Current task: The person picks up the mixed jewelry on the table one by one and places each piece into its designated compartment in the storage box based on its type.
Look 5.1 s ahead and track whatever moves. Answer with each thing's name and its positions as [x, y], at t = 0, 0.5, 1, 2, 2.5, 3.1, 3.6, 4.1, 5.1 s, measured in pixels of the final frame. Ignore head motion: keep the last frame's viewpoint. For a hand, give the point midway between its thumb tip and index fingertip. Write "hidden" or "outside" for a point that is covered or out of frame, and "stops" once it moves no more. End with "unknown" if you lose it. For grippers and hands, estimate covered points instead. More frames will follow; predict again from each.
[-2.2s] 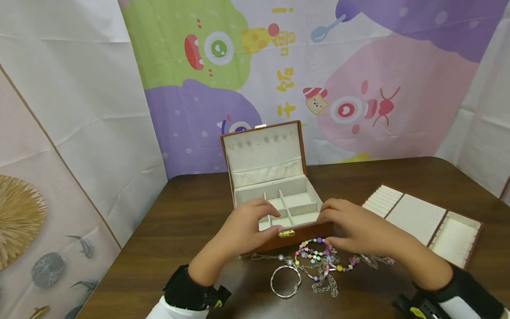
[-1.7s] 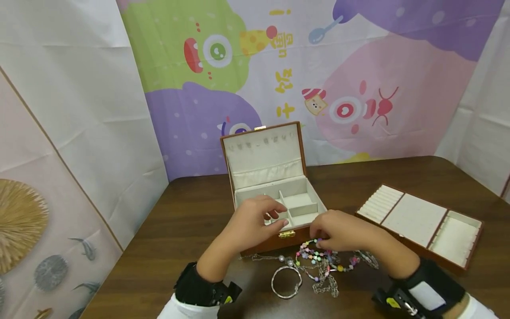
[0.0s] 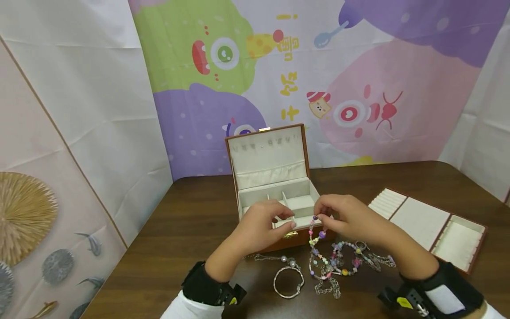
pastel multicolored bead necklace: [318, 247] [321, 230] [326, 229] [303, 203] [271, 190] [268, 164] [274, 166] [278, 168] [278, 168]
left hand: [290, 217] [299, 222] [315, 232] [285, 176] [283, 156] [274, 134] [270, 135] [265, 137] [259, 184]
right hand: [311, 214] [317, 195] [321, 193] [311, 194] [307, 192] [316, 202] stops

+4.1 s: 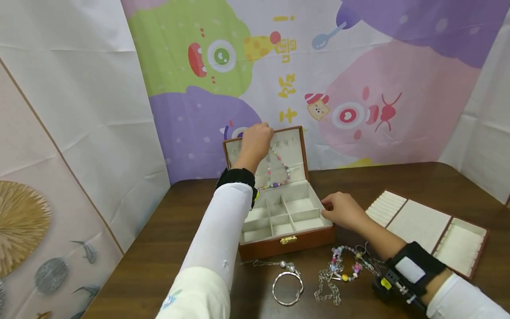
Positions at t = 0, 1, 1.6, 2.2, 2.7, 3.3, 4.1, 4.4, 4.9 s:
pastel multicolored bead necklace: [276, 171] [276, 172] [276, 172] [269, 164] [270, 159] stops
left hand: [263, 139] [257, 187] [257, 185] [257, 156] [262, 145] [260, 159] [253, 168] [256, 171] [264, 186]
right hand: [315, 206] [315, 206] [314, 207] [292, 174] [281, 167] [283, 173] [280, 172] [284, 174] [292, 191]

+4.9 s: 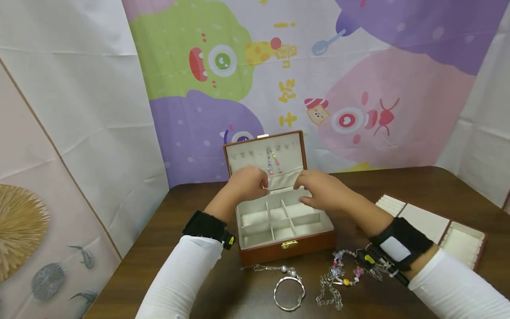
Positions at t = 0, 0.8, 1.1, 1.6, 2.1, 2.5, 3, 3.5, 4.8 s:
silver bangle: [288, 293] [288, 293] [288, 293] [291, 293] [293, 290] [299, 281] [300, 247] [299, 222] [281, 180]
left hand: [264, 189] [271, 239] [273, 264] [272, 292] [278, 294] [292, 268] [287, 234] [282, 220] [238, 212]
right hand: [293, 194] [311, 241] [316, 245] [316, 245] [315, 247] [315, 246] [317, 242] [305, 228] [285, 174]

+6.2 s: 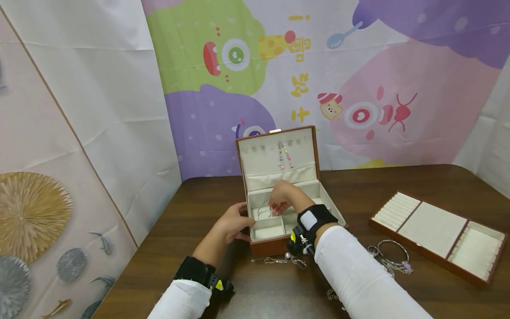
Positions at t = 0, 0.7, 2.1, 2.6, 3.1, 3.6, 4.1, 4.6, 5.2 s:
silver chain necklace with colorful beads and flower charms: [360, 268] [360, 268] [360, 268] [360, 268] [360, 268] [362, 265] [360, 264] [363, 259] [362, 240]
left hand: [252, 211] [252, 211] [251, 211] [251, 211] [251, 211] [251, 212] [251, 211] [248, 204] [299, 208]
right hand: [267, 203] [271, 197] [290, 205] [317, 225] [345, 237] [348, 241] [352, 235] [352, 229] [346, 204]

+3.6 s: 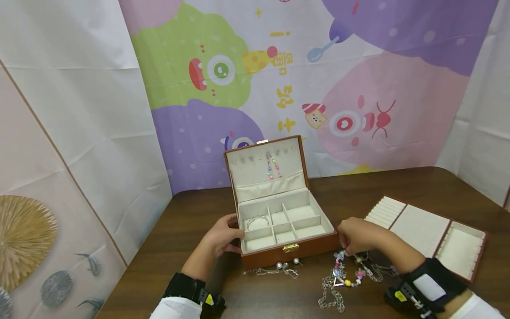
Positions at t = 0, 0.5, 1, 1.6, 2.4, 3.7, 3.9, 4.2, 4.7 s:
silver chain necklace with colorful beads and flower charms: [349, 270] [346, 270] [347, 265] [340, 246] [311, 236] [281, 219] [294, 229] [308, 223] [297, 214]
left hand: [242, 222] [242, 221] [238, 214] [286, 217] [303, 203] [269, 190] [279, 204] [287, 220] [292, 245]
right hand: [338, 246] [340, 241] [339, 235] [330, 210] [306, 213] [311, 218] [323, 194] [320, 167] [289, 143]

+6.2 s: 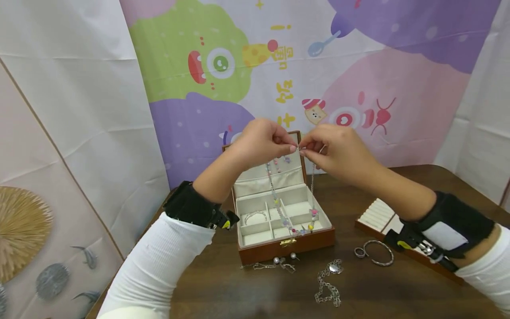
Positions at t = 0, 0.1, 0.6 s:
silver chain necklace with colorful beads and flower charms: [293, 208] [288, 206] [272, 186]
left hand: [291, 150] [291, 146] [272, 122]
right hand: [297, 151] [298, 151] [306, 176]

